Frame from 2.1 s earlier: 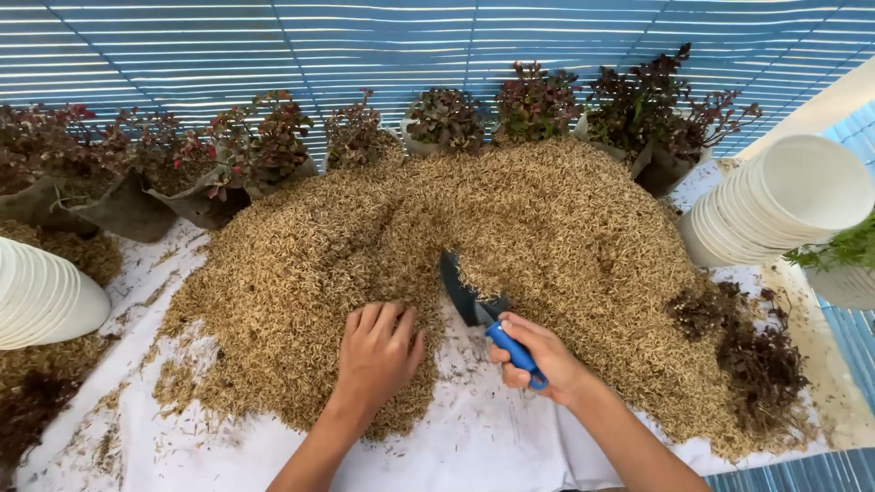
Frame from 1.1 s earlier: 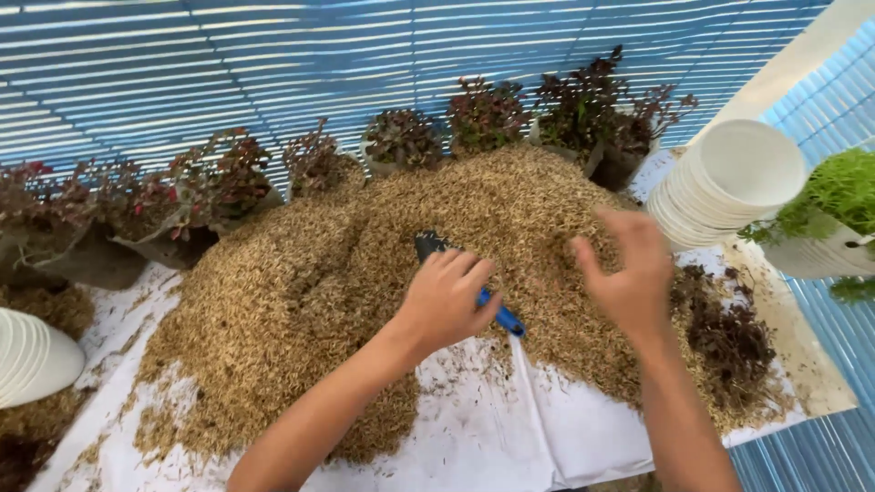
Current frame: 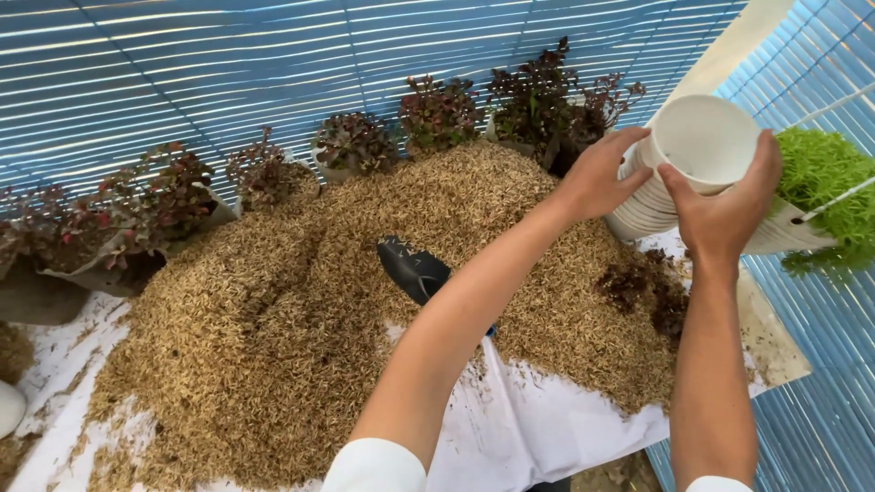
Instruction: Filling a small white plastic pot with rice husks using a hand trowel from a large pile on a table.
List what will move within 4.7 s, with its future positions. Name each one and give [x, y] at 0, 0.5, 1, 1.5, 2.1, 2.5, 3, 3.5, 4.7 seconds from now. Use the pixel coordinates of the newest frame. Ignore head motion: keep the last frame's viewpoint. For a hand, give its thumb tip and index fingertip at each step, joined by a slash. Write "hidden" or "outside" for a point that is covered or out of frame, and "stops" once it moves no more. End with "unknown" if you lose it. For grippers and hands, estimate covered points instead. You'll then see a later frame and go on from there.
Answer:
hand trowel with blue handle: [428, 286] [428, 286] [428, 286] [428, 286] [413, 282] [478, 342] [458, 359] [426, 317] [432, 304]
small white plastic pot: [703, 144] [582, 177] [387, 315] [376, 334] stops
left hand: [655, 170]/[653, 129] [555, 230]/[540, 117] [386, 368]/[344, 260] [383, 383]/[341, 284] [384, 391]/[347, 299] stops
right hand: [667, 163]/[768, 131] [569, 237]/[655, 139] [407, 366]/[408, 251] [400, 401]/[393, 272] [452, 295]/[441, 266] [506, 345]/[503, 360] [479, 358]/[476, 367] [441, 309]/[436, 319] [456, 287]/[449, 294]

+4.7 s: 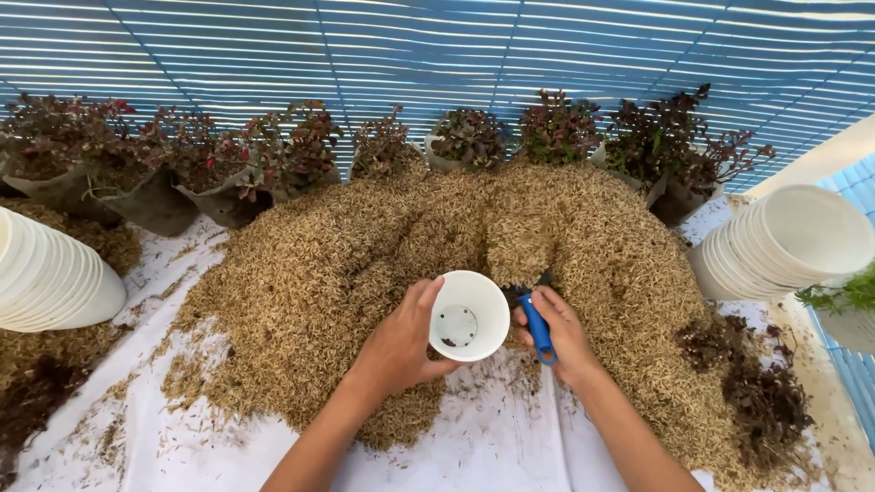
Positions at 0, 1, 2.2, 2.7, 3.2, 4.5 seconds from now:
hand trowel with blue handle: [526, 301] [524, 332] [568, 302] [531, 306] [531, 284] [493, 275]
left hand: [460, 367]/[443, 277] [464, 360]/[438, 269] [463, 350]/[430, 264] [475, 358]/[433, 265] [472, 350]/[432, 260] [469, 347]/[447, 256]
right hand: [536, 293]/[526, 298] [533, 325]/[525, 332] [567, 330]/[562, 328] [529, 326]/[523, 321] [530, 295]/[526, 294] [469, 298]/[476, 293]

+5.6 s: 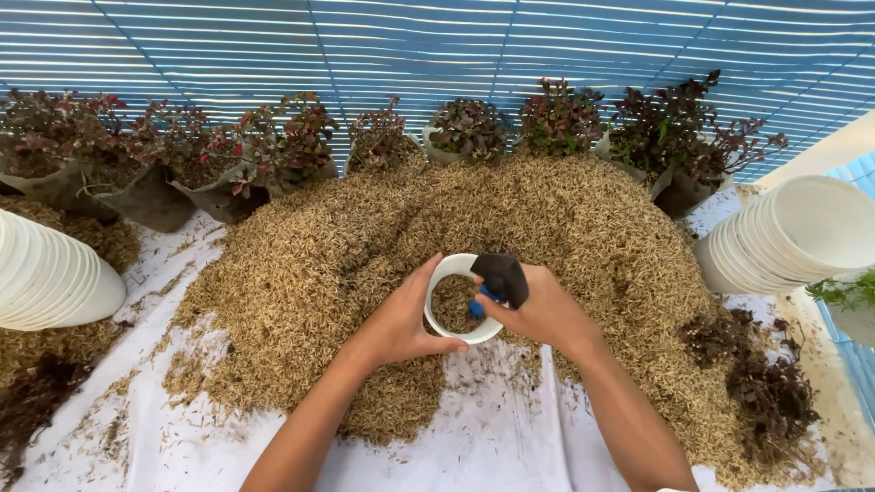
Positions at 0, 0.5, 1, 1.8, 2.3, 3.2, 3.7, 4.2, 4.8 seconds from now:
hand trowel with blue handle: [495, 284] [492, 273] [501, 281] [496, 274] [487, 282] [487, 267] [473, 289] [466, 289] [497, 283]
right hand: [478, 295]/[481, 286] [467, 276]/[465, 265] [480, 288]/[486, 280] [476, 276]/[483, 275] [470, 290]/[477, 283] [467, 273]/[486, 286] [453, 292]/[459, 296] [450, 290]/[442, 279] [480, 291]/[473, 286]

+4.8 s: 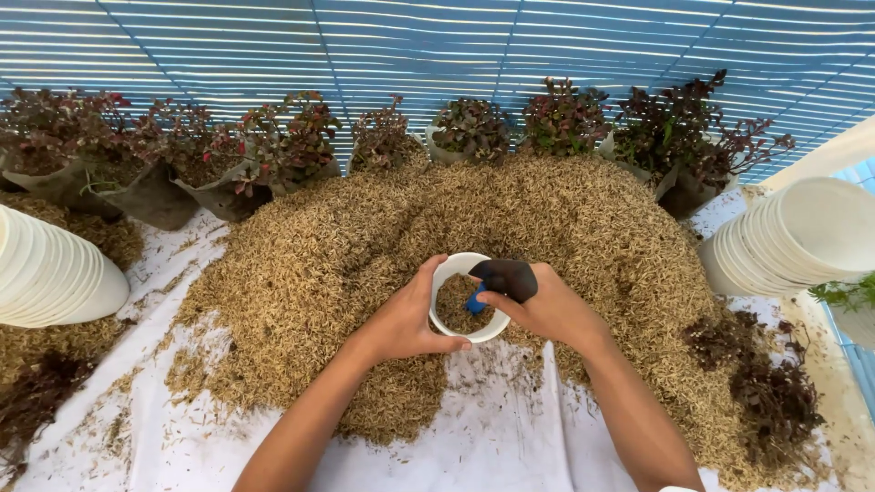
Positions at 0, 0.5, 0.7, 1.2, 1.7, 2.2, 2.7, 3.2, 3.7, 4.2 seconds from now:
hand trowel with blue handle: [500, 283] [498, 282] [495, 287] [501, 270] [490, 266] [570, 239] [543, 279] [528, 288] [513, 264] [514, 269]
right hand: [484, 291]/[476, 285] [488, 292]/[490, 287] [473, 296]/[469, 289] [483, 278]/[484, 275] [473, 267]/[489, 282] [562, 230]/[560, 265] [541, 281]/[545, 276] [525, 288]/[520, 281] [515, 259]/[504, 267] [514, 256]/[503, 271]

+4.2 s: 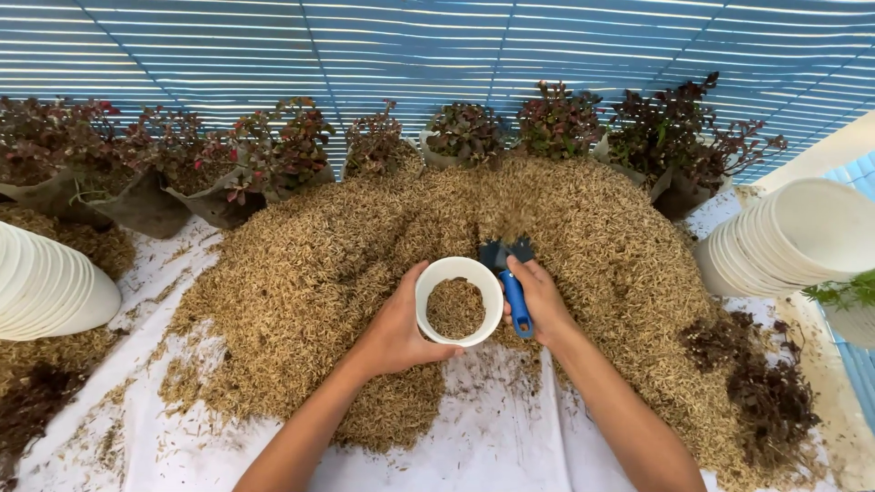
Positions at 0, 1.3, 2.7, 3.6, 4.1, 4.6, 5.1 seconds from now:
hand trowel with blue handle: [510, 273] [522, 309] [531, 296] [546, 250] [493, 276] [509, 262] [507, 267]
right hand: [510, 261]/[499, 276] [521, 303]/[520, 321] [533, 285]/[519, 295] [541, 251]/[536, 277] [463, 287]/[497, 300] [473, 265]/[479, 261] [472, 280]/[479, 273]

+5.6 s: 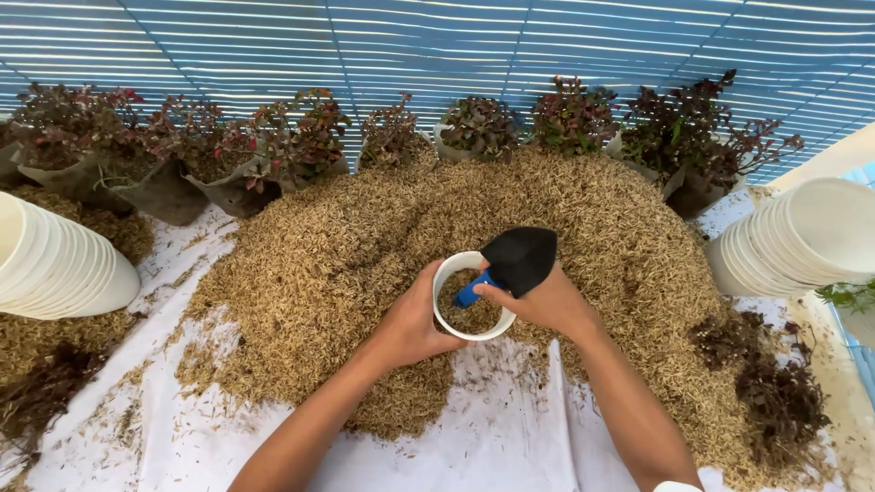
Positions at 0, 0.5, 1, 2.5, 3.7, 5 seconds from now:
hand trowel with blue handle: [506, 271] [526, 278] [499, 272] [493, 285] [496, 285] [505, 276]
right hand: [476, 280]/[485, 275] [494, 289]/[504, 288] [463, 274]/[489, 294] [467, 290]/[466, 291] [465, 291]/[478, 298] [487, 275]/[489, 274]

